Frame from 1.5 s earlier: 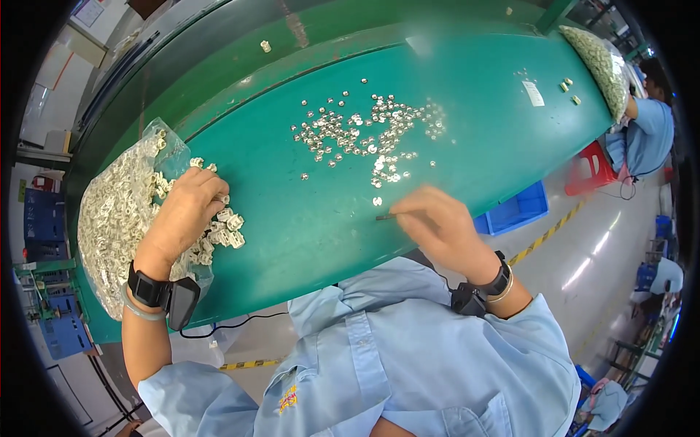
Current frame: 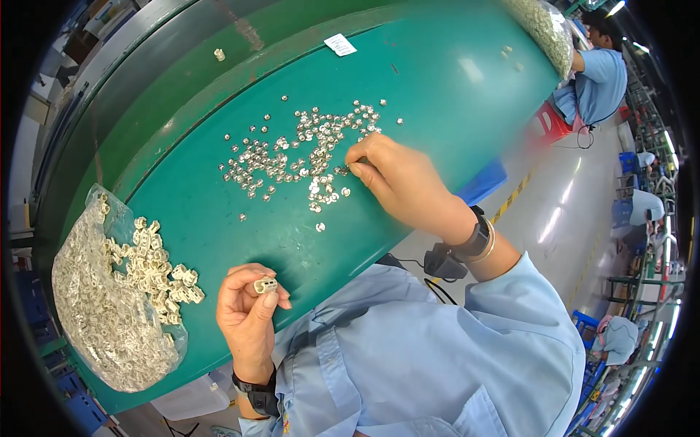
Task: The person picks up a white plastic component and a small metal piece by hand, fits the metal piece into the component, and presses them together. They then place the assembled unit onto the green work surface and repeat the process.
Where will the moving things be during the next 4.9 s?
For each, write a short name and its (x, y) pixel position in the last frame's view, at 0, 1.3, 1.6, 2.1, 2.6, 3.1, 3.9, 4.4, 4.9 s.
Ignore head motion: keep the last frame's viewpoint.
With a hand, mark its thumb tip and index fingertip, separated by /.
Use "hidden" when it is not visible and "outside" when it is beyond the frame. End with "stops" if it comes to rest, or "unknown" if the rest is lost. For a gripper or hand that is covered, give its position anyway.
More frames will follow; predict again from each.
dark metal tweezers: (352, 165) (273, 279) (271, 280) hidden hidden hidden hidden (273, 269) (300, 256)
white plastic component: (266, 285) (266, 276) (267, 274) (268, 274) (267, 274) (266, 274) (265, 276) (261, 276) (162, 202)
small shiny metal disc: (342, 170) (266, 282) (262, 282) (268, 275) (264, 280) (266, 274) (264, 271) (263, 269) (174, 196)
left hand: (273, 293)/(260, 275) (284, 276)/(265, 264) stops
right hand: (358, 169)/(354, 161) (295, 277)/(277, 274) (291, 279)/(273, 276) (289, 276)/(271, 273) (289, 277)/(271, 274) (288, 276)/(272, 276) (285, 276)/(269, 268) (296, 264)/(282, 260) (317, 255)/(305, 250)

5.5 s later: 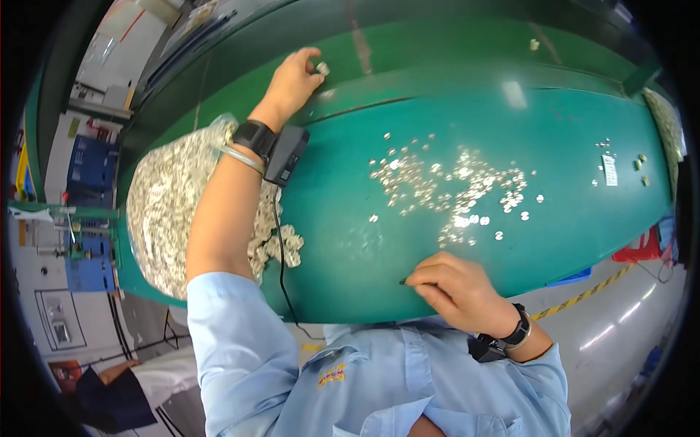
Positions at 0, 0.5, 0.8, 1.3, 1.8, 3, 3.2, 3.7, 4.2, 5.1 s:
dark metal tweezers: (406, 282) (404, 280) (459, 274) (482, 254) (502, 233) (471, 240) (471, 247) (395, 282) (377, 275) (377, 273)
white plastic component: (323, 69) (433, 73) stops
white plastic component: hidden (289, 235) (319, 248) (371, 285) (365, 282) (353, 286) (360, 293) (363, 283) stops
small shiny metal disc: hidden (496, 233) (496, 233) (496, 233) (496, 232) (469, 239) (464, 245) (389, 278) (372, 271) (375, 267)
left hand: (313, 75)/(312, 63) (275, 215)/(274, 206) (270, 214)/(268, 207) (312, 265)/(307, 252) (320, 274)/(320, 257) (337, 281)/(328, 257) (351, 283)/(342, 259) (376, 276)/(367, 256) (379, 276)/(371, 257) (380, 276)/(373, 258)
right hand: (418, 291)/(412, 284) (419, 285)/(413, 280) (471, 282)/(467, 273) unknown

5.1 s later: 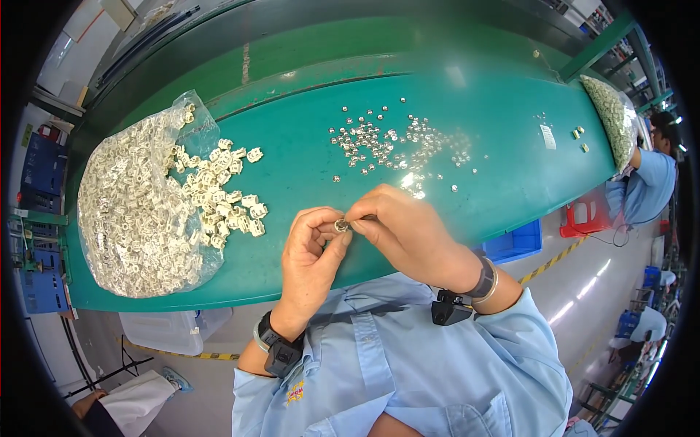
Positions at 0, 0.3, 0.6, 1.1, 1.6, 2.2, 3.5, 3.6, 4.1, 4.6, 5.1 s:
dark metal tweezers: (349, 223) (358, 222) (366, 220) (379, 218) (374, 226) hidden (354, 102) (352, 102) (351, 118) (349, 139) (333, 221)
white plastic component: (341, 226) (342, 227) (342, 228) (324, 182) (324, 31) (361, 32) stops
small shiny metal disc: (342, 225) (342, 226) (341, 228) (295, 200) (304, 51) hidden hidden hidden hidden hidden hidden
small shiny metal disc: hidden hidden hidden hidden hidden hidden (345, 109) (345, 109) (346, 108) (339, 143) (320, 227)
right hand: (358, 226)/(354, 216) (357, 227)/(352, 217) (353, 226)/(349, 216) (394, 218)/(388, 210) (383, 232)/(379, 224) (383, 235)/(379, 227) (355, 96)/(355, 94) (353, 95)/(354, 95) (350, 102)/(352, 100) (361, 140)/(352, 134) (347, 225)/(333, 220)

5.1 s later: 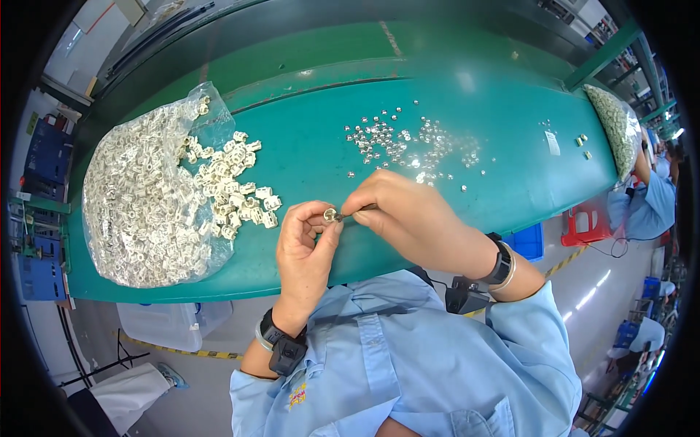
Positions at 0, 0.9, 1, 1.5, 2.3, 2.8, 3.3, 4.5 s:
dark metal tweezers: (350, 213) (343, 213) (343, 213) (359, 216) (384, 221) (382, 227) (381, 232) (450, 203)
white plastic component: (329, 215) (333, 217) (333, 217) (327, 205) (313, 172) (371, 34) (475, 50) (475, 50)
small shiny metal disc: (338, 217) (334, 216) (333, 216) (322, 203) (301, 179) (356, 42) hidden hidden
left hand: (338, 225)/(327, 206) (341, 226)/(330, 207) (341, 226)/(330, 207) (339, 230)/(331, 209) (308, 189)/(299, 165) (356, 48)/(354, 41) (312, 59)/(313, 49) (322, 213)/(322, 195)
right hand: (363, 217)/(350, 211) (354, 216)/(343, 210) (353, 216)/(343, 211) (348, 228)/(338, 219) (391, 225)/(383, 218) (384, 239)/(378, 231) (394, 246)/(389, 238) (464, 212)/(460, 202)

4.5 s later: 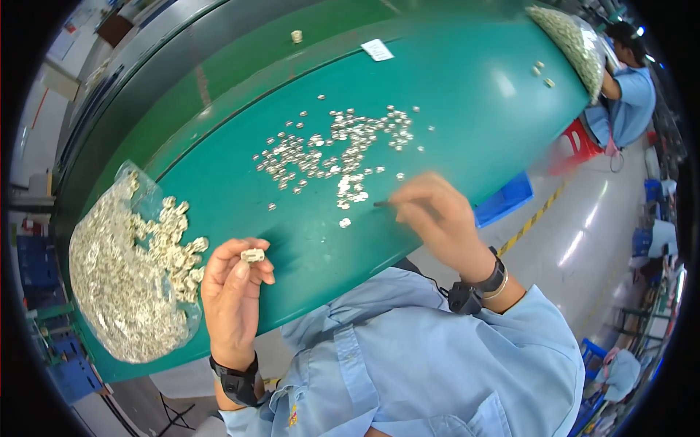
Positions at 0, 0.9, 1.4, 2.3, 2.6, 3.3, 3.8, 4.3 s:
dark metal tweezers: (384, 203) (429, 148) (428, 147) (302, 256) (281, 263) (286, 261) (301, 250) (317, 238)
white plastic component: (253, 256) (259, 261) (257, 264) (285, 254) (286, 254) (289, 252) (288, 254) (245, 244)
small shiny metal disc: (400, 176) (400, 176) (425, 147) (285, 266) (266, 271) (274, 264) (275, 263) (242, 247)
left hand: (246, 265)/(244, 245) (263, 266)/(251, 251) (267, 267)/(251, 252) (294, 263)/(275, 247) (295, 265)/(277, 249) (297, 263)/(279, 247) (297, 263)/(279, 248) (255, 251)/(240, 233)
right hand: (405, 207)/(395, 199) (442, 151)/(436, 144) (432, 151)/(428, 145) (325, 254)/(307, 252) (301, 262)/(286, 259) (298, 259)/(284, 255) (296, 261)/(284, 258) (332, 239)/(322, 234)

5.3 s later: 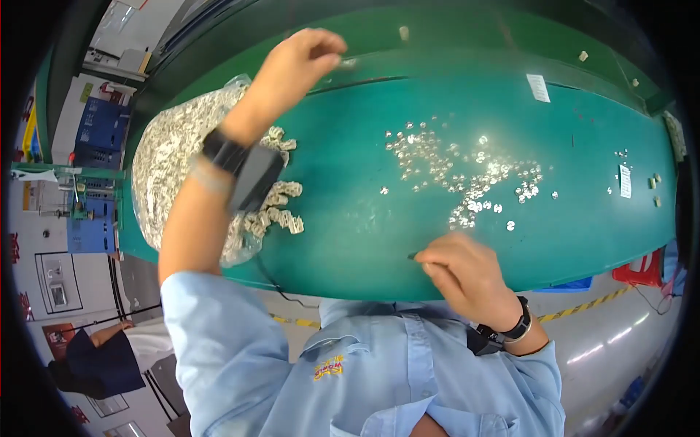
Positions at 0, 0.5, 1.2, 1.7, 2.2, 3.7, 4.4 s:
dark metal tweezers: (413, 256) (448, 255) (557, 195) (551, 190) (508, 223) hidden hidden
white plastic component: hidden (290, 187) (324, 221) (345, 234) (362, 245) (379, 246) (383, 247)
small shiny metal disc: (555, 194) (555, 194) (555, 194) (555, 193) (506, 225) (366, 262) (374, 256)
left hand: (337, 64)/(341, 48) (283, 193)/(289, 181) (316, 231)/(318, 210) (337, 243)/(341, 222) (357, 249)/(363, 222) (382, 259)/(380, 237) (386, 259)/(382, 236)
right hand: (424, 268)/(421, 259) (462, 263)/(460, 252) (564, 199)/(562, 192) (557, 195)/(555, 188) (524, 233)/(519, 222) (399, 269)/(388, 261) (397, 267)/(389, 258)

